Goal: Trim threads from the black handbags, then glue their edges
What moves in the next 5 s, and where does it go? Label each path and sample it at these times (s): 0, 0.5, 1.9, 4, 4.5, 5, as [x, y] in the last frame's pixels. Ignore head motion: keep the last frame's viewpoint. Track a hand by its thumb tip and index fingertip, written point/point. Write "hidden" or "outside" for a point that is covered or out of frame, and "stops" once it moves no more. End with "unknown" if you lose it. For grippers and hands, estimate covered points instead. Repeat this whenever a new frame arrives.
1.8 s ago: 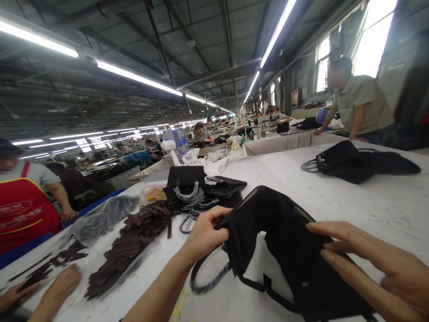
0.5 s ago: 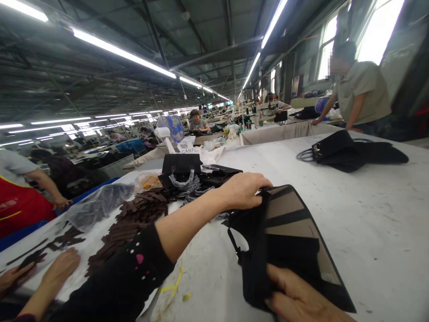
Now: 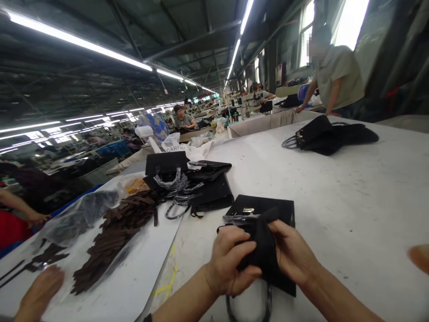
black handbag with wrapped handles: [261, 240] [257, 241] [258, 232] [266, 242] [267, 240] [271, 243]
glue bottle with green nozzle: [421, 258] [421, 258] [421, 258] [421, 258] outside outside
left hand: [259, 267]/[255, 243] [243, 242]/[246, 242] [255, 245]/[255, 236] [296, 228]/[298, 225] [294, 228]/[293, 227] [295, 235]/[291, 232]
right hand: [263, 229]/[264, 222] [293, 226]/[285, 228] [260, 257]/[259, 263] outside [412, 252]/outside outside

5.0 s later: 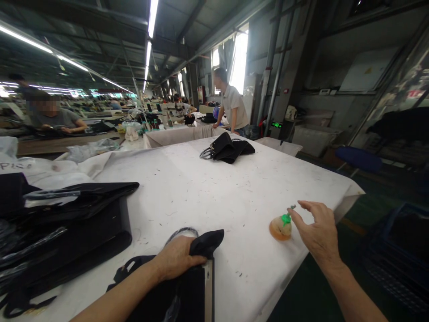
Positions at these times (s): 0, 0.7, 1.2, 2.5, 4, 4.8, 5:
black handbag with wrapped handles: [178, 288] [175, 290] [176, 289] [180, 284] [165, 291] stops
left hand: [204, 260]/[202, 258] [204, 260]/[202, 255] [204, 260]/[202, 256] [209, 254]/[207, 220] [236, 276]/[246, 268] [240, 262]/[249, 251] [249, 261]/[254, 250]
right hand: [292, 209]/[299, 204] [297, 207]/[297, 210] [299, 206]/[298, 209] [340, 236]/[332, 232] unknown

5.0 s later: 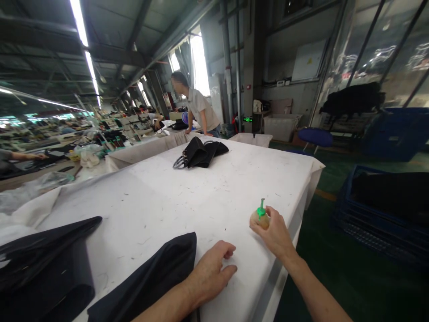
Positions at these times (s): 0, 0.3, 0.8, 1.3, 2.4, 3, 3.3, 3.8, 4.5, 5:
glue bottle with green nozzle: [259, 220] [248, 234] [226, 256] [230, 259] [233, 272] [225, 265] [229, 277] [230, 297] [230, 298] [230, 293]
left hand: [231, 270]/[236, 255] [245, 288]/[231, 241] [243, 275]/[226, 246] [244, 278]/[227, 247] [246, 303]/[235, 265] [234, 273]/[225, 258] [235, 287]/[232, 268] [226, 311]/[239, 281] [226, 310]/[238, 279] [230, 304]/[236, 276]
right hand: [254, 225]/[265, 209] [246, 242]/[246, 225] [237, 248]/[237, 236] [234, 239]/[231, 236] [238, 240]/[241, 244] [232, 237]/[233, 242] [234, 237]/[235, 244] [225, 237]/[224, 244] [221, 247]/[218, 254] [222, 247]/[225, 250]

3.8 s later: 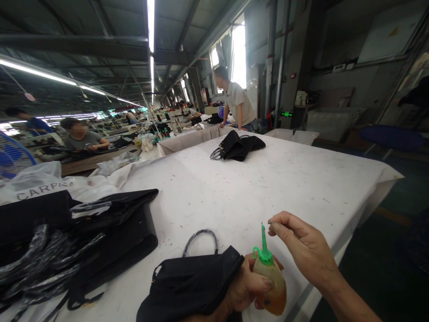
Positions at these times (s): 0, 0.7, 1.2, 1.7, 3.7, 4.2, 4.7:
left hand: [271, 290]/[280, 270] [271, 289]/[279, 268] [273, 286]/[275, 265] [275, 300]/[282, 278] unknown
right hand: [273, 224]/[271, 231] [271, 232]/[266, 238] [270, 232]/[271, 237] [274, 238]/[278, 243] unknown

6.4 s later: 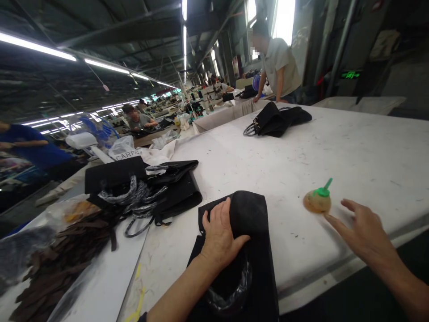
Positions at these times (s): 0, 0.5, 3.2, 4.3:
black handbag with wrapped handles: [236, 259] [232, 264] hidden [204, 259]
left hand: [247, 237]/[230, 199] [215, 215]/[221, 212] unknown
right hand: [326, 214]/[337, 206] [265, 249]/[258, 243] unknown

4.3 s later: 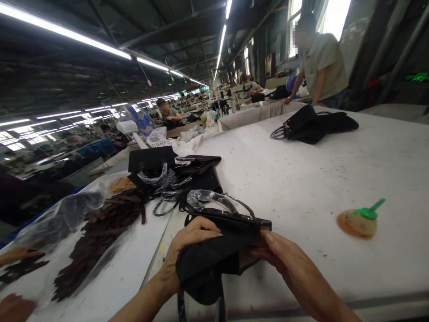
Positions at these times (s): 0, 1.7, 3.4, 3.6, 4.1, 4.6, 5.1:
black handbag with wrapped handles: [221, 250] [215, 200] [213, 202] [216, 202] [243, 232] [251, 234] [255, 244]
left hand: [210, 248]/[222, 239] [212, 201]/[219, 198] [221, 184]/[228, 188] [224, 187]/[231, 192] [262, 211]/[264, 211] [258, 197]/[263, 198] [261, 198]/[262, 199]

